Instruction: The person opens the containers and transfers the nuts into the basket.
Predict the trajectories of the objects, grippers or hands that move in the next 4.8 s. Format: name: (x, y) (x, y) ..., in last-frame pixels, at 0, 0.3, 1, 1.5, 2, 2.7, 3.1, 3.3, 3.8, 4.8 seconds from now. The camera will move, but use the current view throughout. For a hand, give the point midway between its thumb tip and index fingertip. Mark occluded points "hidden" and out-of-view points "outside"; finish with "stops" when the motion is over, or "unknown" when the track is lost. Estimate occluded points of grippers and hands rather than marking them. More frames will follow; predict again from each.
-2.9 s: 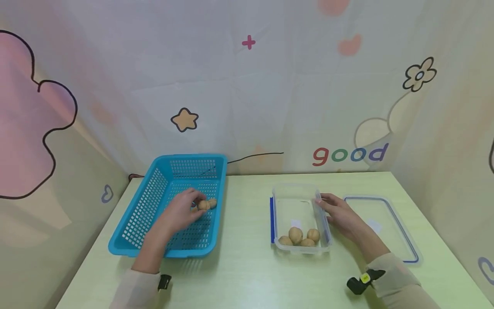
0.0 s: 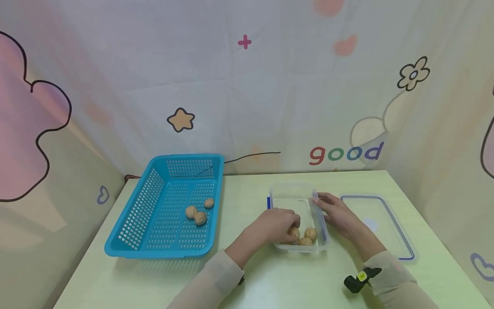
walnut: (293, 233) (294, 233) (294, 228) (296, 223) (285, 214) (238, 196) (215, 194) (206, 194) (198, 199) (206, 204)
left hand: (295, 229) (296, 228) (297, 224) (299, 219) (288, 212) (245, 195) (224, 193) (215, 192) (208, 195) (208, 195)

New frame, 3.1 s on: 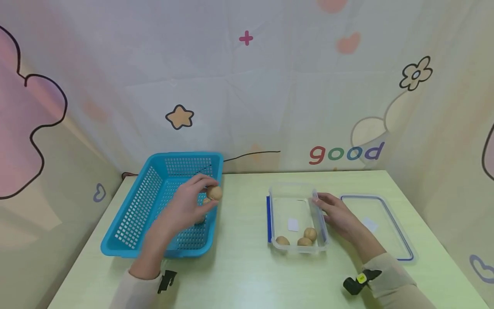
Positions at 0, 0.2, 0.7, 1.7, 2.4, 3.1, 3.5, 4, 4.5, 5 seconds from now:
walnut: (215, 193) (205, 193) (197, 198) (205, 203) stops
left hand: (223, 192) (214, 191) (207, 194) (207, 193) (251, 199) (291, 213) (307, 217) (313, 225) stops

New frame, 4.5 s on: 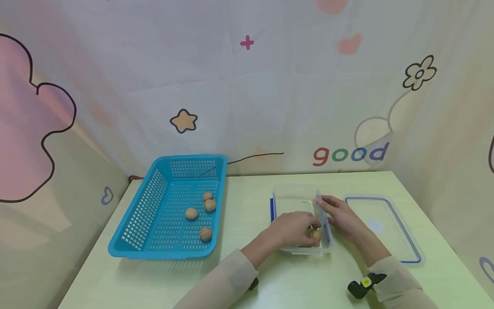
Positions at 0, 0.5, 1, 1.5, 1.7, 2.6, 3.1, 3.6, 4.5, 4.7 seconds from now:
walnut: (315, 235) (315, 235) (314, 234) (314, 232) (314, 232) (313, 228) (310, 224) (279, 209) (212, 190) (207, 190)
left hand: (317, 230) (316, 228) (314, 228) (314, 227) (314, 227) (313, 225) (310, 221) (281, 208) (219, 189) (214, 189)

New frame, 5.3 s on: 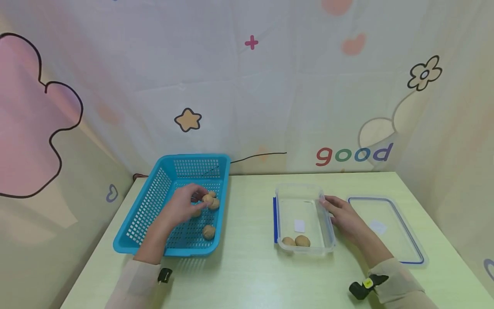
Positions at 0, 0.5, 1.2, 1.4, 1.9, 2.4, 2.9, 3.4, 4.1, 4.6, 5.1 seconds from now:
walnut: (207, 200) (206, 201) (205, 219) (204, 223) stops
walnut: (303, 242) (303, 242) (303, 242) (303, 242) (303, 242) (303, 242) (303, 242) (304, 242) (305, 241) (306, 231) (308, 224)
left hand: (214, 196) (214, 196) (258, 198) (273, 204) (298, 221) (307, 230) (306, 233) (306, 235) (306, 235) (308, 226) (309, 222)

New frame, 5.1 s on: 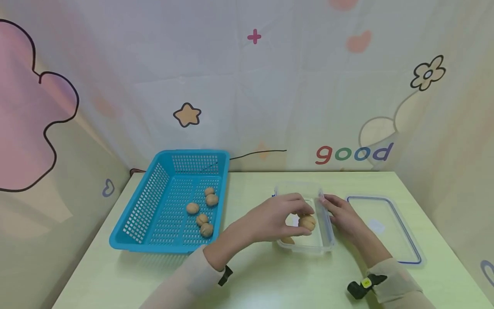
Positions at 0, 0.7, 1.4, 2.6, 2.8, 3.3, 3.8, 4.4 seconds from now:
walnut: (307, 223) (261, 198) (211, 188) (205, 195) (204, 196) (204, 202) (204, 208) (204, 208)
left hand: (308, 221) (264, 198) (219, 187) (213, 192) (212, 191) (239, 189) (280, 206) (293, 222)

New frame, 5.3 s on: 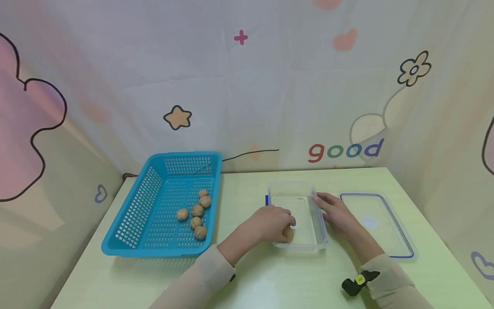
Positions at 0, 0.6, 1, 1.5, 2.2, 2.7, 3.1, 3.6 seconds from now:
walnut: (287, 233) (289, 233) (289, 232) (290, 226) (240, 208) (194, 198) (188, 205) hidden
left hand: (289, 228) (287, 225) (287, 225) (287, 221) (245, 209) (203, 197) (196, 203) unknown

